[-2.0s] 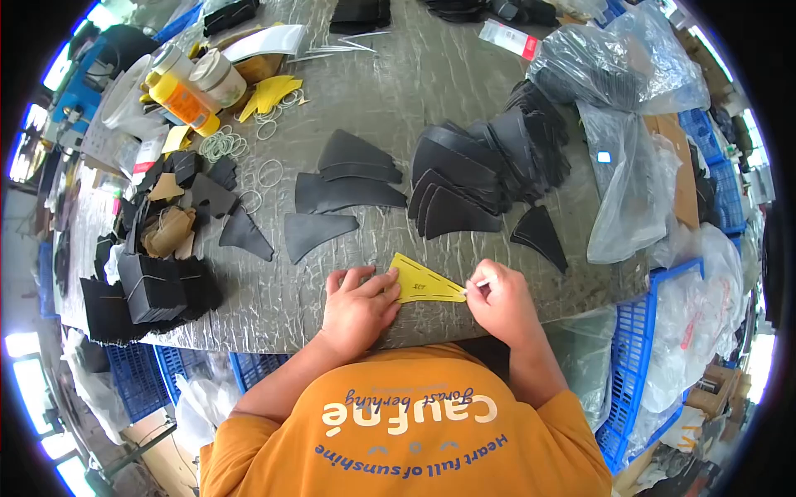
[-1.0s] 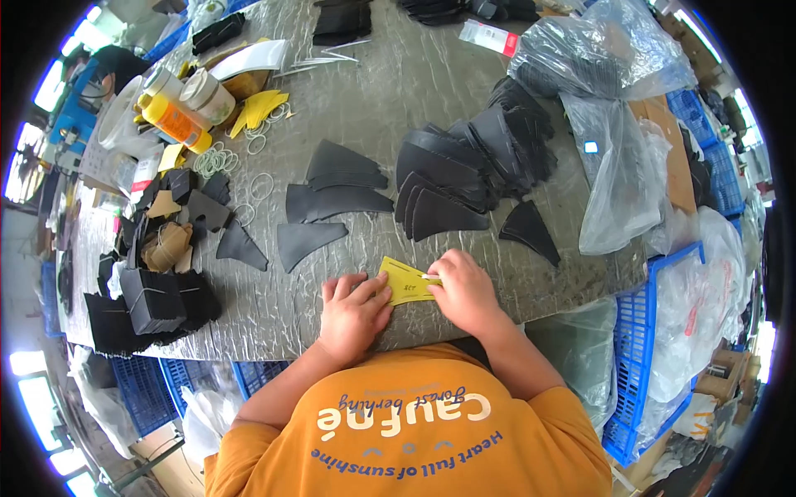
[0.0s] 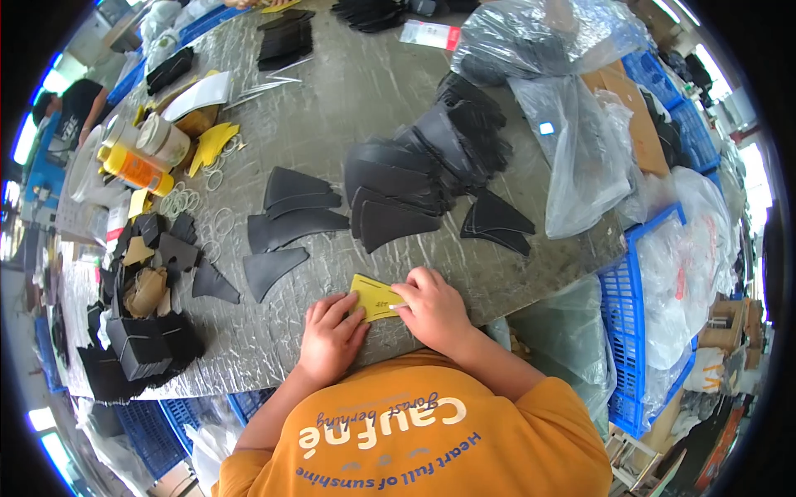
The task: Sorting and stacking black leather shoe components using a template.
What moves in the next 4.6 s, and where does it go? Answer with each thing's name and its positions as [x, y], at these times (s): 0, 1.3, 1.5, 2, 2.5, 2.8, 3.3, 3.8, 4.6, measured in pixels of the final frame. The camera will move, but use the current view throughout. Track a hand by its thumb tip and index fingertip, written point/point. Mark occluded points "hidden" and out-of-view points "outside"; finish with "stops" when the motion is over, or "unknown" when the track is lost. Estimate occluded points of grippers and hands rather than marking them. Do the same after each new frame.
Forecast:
yellow template: [377, 298] [381, 290] [385, 296] [382, 297] [385, 296] [446, 244] [390, 289] [392, 294] [389, 286]
white marking pen: [398, 306] [385, 317] [425, 303] [391, 277] [413, 288] [491, 246] [422, 281] [418, 306] [388, 316]
black leather piece: [392, 224] [392, 224] [392, 224] [392, 224] [392, 224] [392, 224] [405, 309] hidden hidden
left hand: [360, 329]/[360, 311] [367, 326]/[365, 308] [368, 326]/[365, 307] [369, 324]/[367, 308] [367, 322]/[365, 308] [378, 312]/[374, 283] [367, 343]/[370, 321] [373, 324]/[374, 307] [367, 327]/[376, 305]
right hand: [397, 310]/[394, 290] [373, 323]/[376, 319] [411, 310]/[416, 309] [383, 282]/[384, 281] [414, 294]/[415, 284] [476, 252]/[480, 245] [417, 288]/[414, 278] [410, 315]/[411, 291] [380, 321]/[382, 318]

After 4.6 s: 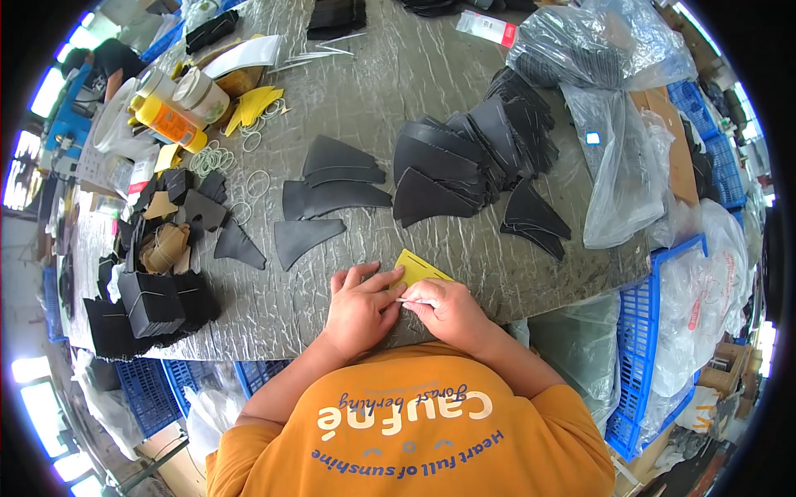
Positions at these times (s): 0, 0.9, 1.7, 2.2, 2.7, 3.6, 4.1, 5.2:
yellow template: [418, 271] [422, 280] [424, 280] [425, 280] [480, 241] [415, 276] stops
white marking pen: [415, 301] [476, 282] [484, 290] [479, 279] [519, 250] [441, 291] stops
left hand: [390, 309]/[403, 288] [388, 306]/[399, 290] [391, 304]/[400, 290] [392, 305]/[398, 290] [399, 289]/[403, 263] [392, 305]/[393, 282] stops
right hand: [407, 304]/[409, 302] [467, 284]/[473, 285] [477, 291]/[485, 294] [473, 281]/[476, 277] [503, 255]/[508, 248] [436, 294]/[435, 273] [431, 297]/[430, 270] [428, 291]/[435, 290]

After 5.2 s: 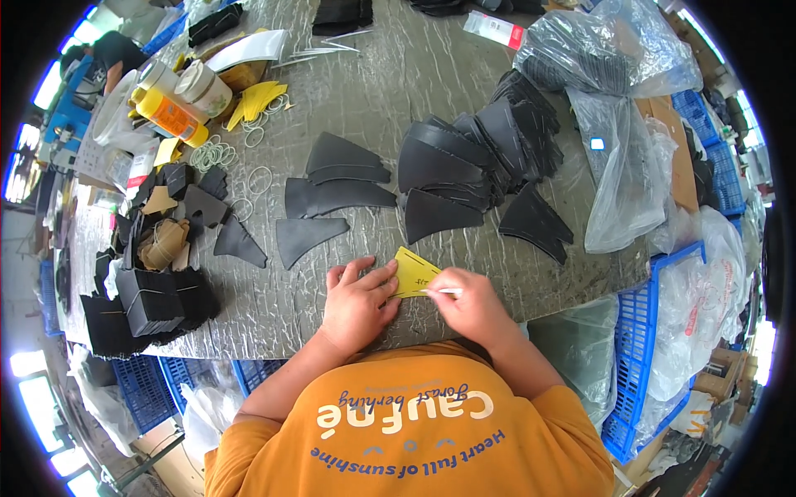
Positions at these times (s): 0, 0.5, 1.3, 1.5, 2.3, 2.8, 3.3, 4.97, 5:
white marking pen: [442, 291] [430, 258] [454, 267] [467, 276] [441, 280] [456, 272] [419, 296] [447, 266] [444, 270]
right hand: [430, 292]/[437, 292] [419, 260]/[421, 258] [454, 274]/[457, 268] [457, 281]/[460, 272] [441, 287]/[440, 269] [443, 285]/[444, 265] [409, 301]/[411, 298] [452, 275]/[454, 264] [445, 276]/[447, 264]

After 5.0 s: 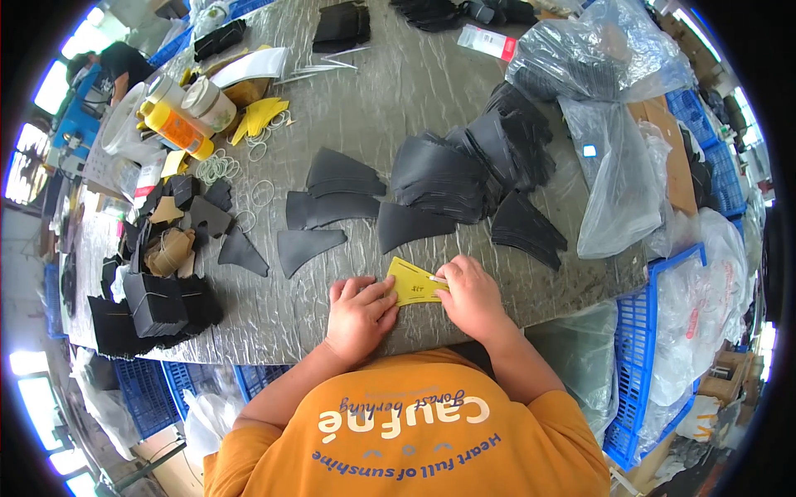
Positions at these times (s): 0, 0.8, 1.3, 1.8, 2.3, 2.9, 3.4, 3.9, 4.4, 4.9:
yellow template: [413, 283] [402, 285] [409, 285] [406, 284] [406, 278] [404, 287] [408, 285] [500, 226] [509, 232] [431, 274]
white marking pen: [438, 280] [430, 287] [433, 300] [436, 291] [408, 306] [416, 267] [463, 288] [535, 244] [544, 244] [474, 278]
black leather piece: [409, 225] [403, 265] hidden hidden hidden hidden hidden hidden [500, 244] [523, 225]
black leather piece: hidden hidden hidden hidden hidden hidden [431, 162] [427, 165] [399, 230] [397, 298]
left hand: [390, 311]/[391, 298] [383, 316]/[383, 296] [388, 315]/[391, 297] [388, 315]/[387, 297] [389, 316]/[390, 295] [389, 314]/[389, 297] [385, 310]/[384, 298] [401, 188]/[382, 165] [375, 238]/[374, 230] [369, 307]/[361, 289]
right hand: [440, 285]/[441, 274] [425, 294]/[423, 280] [427, 310]/[425, 282] [421, 296]/[425, 294] [395, 313]/[397, 308] [405, 270]/[407, 269] [452, 290]/[455, 281] [520, 247]/[527, 239] [533, 247]/[542, 245] [458, 283]/[459, 276]

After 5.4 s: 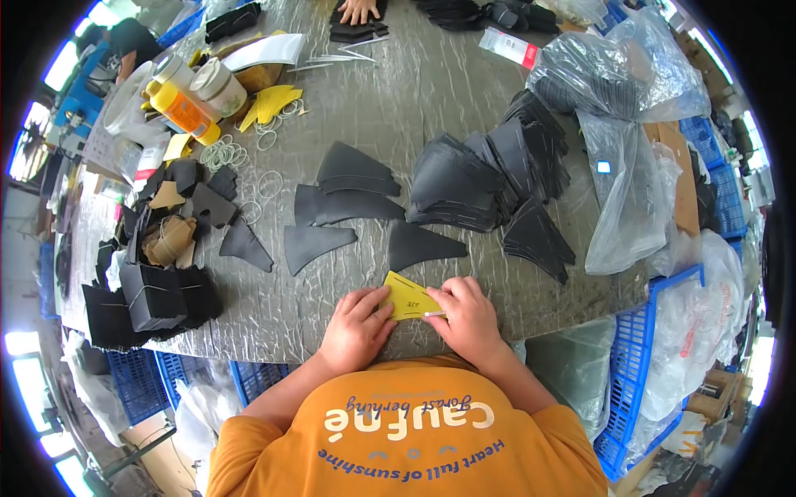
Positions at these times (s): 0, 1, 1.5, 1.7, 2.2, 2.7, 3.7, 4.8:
yellow template: [409, 298] [407, 291] [414, 297] [412, 297] [412, 297] [423, 290] [411, 287] [413, 277]
white marking pen: [434, 314] [411, 318] [465, 306] [464, 294] [457, 296] [459, 291] [437, 302] [406, 305]
black leather piece: [420, 245] [420, 245] [420, 245] [420, 245] [420, 245] [420, 245] [390, 264] hidden
left hand: [388, 327]/[389, 308] [385, 330]/[387, 307] [385, 328]/[388, 307] [384, 326]/[386, 308] [385, 325]/[386, 308] [387, 323]/[388, 298] [392, 316]/[394, 294] [389, 316]/[393, 290]
right hand: [429, 319]/[430, 296] [401, 322]/[406, 318] [456, 309]/[461, 309] [451, 296]/[455, 295] [448, 299]/[449, 297] [451, 298]/[453, 290] [429, 308]/[429, 282] [399, 309]/[405, 306]

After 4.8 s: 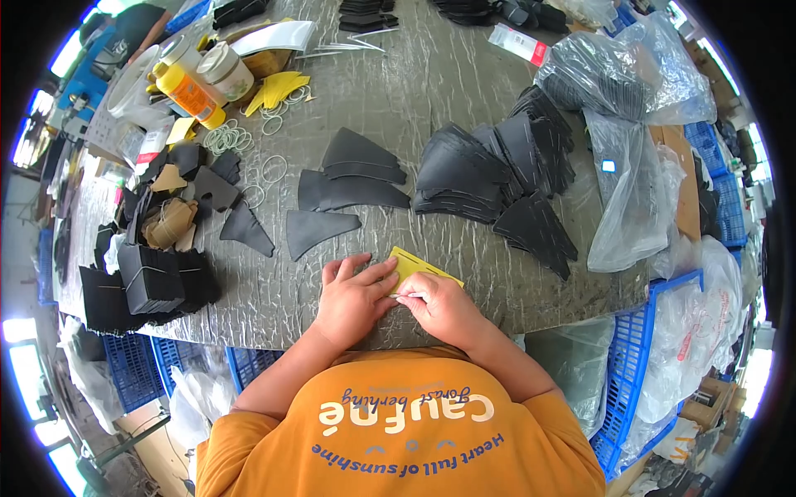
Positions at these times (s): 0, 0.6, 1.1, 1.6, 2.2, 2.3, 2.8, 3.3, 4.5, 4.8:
yellow template: [414, 267] [412, 274] [417, 276] [429, 269] [536, 230] [544, 227] [414, 284] [409, 292] [411, 281] [415, 289]
white marking pen: [407, 294] [431, 259] [468, 276] [466, 275] [561, 254] [571, 255] [444, 282] [437, 306] [406, 311] [466, 299]
black leather piece: hidden hidden hidden [458, 166] [423, 256] [416, 258] [400, 261] hidden hidden hidden
small stack of black leather pieces: [458, 174] [458, 174] [458, 174] [458, 174] [442, 225] [435, 230] stops
left hand: [388, 306]/[394, 279] [388, 304]/[392, 279] [387, 303]/[391, 280] [403, 275]/[407, 247] [403, 277]/[411, 225] [391, 279]/[387, 237] [379, 311]/[380, 291] [389, 321]/[386, 294] stops
right hand: [400, 298]/[406, 296] [426, 261]/[429, 258] [462, 277]/[467, 275] [457, 284]/[462, 270] [548, 256]/[558, 256] [558, 253]/[565, 254] [439, 285]/[438, 269] [430, 313]/[430, 286] [397, 315]/[405, 313] [459, 302]/[467, 303]

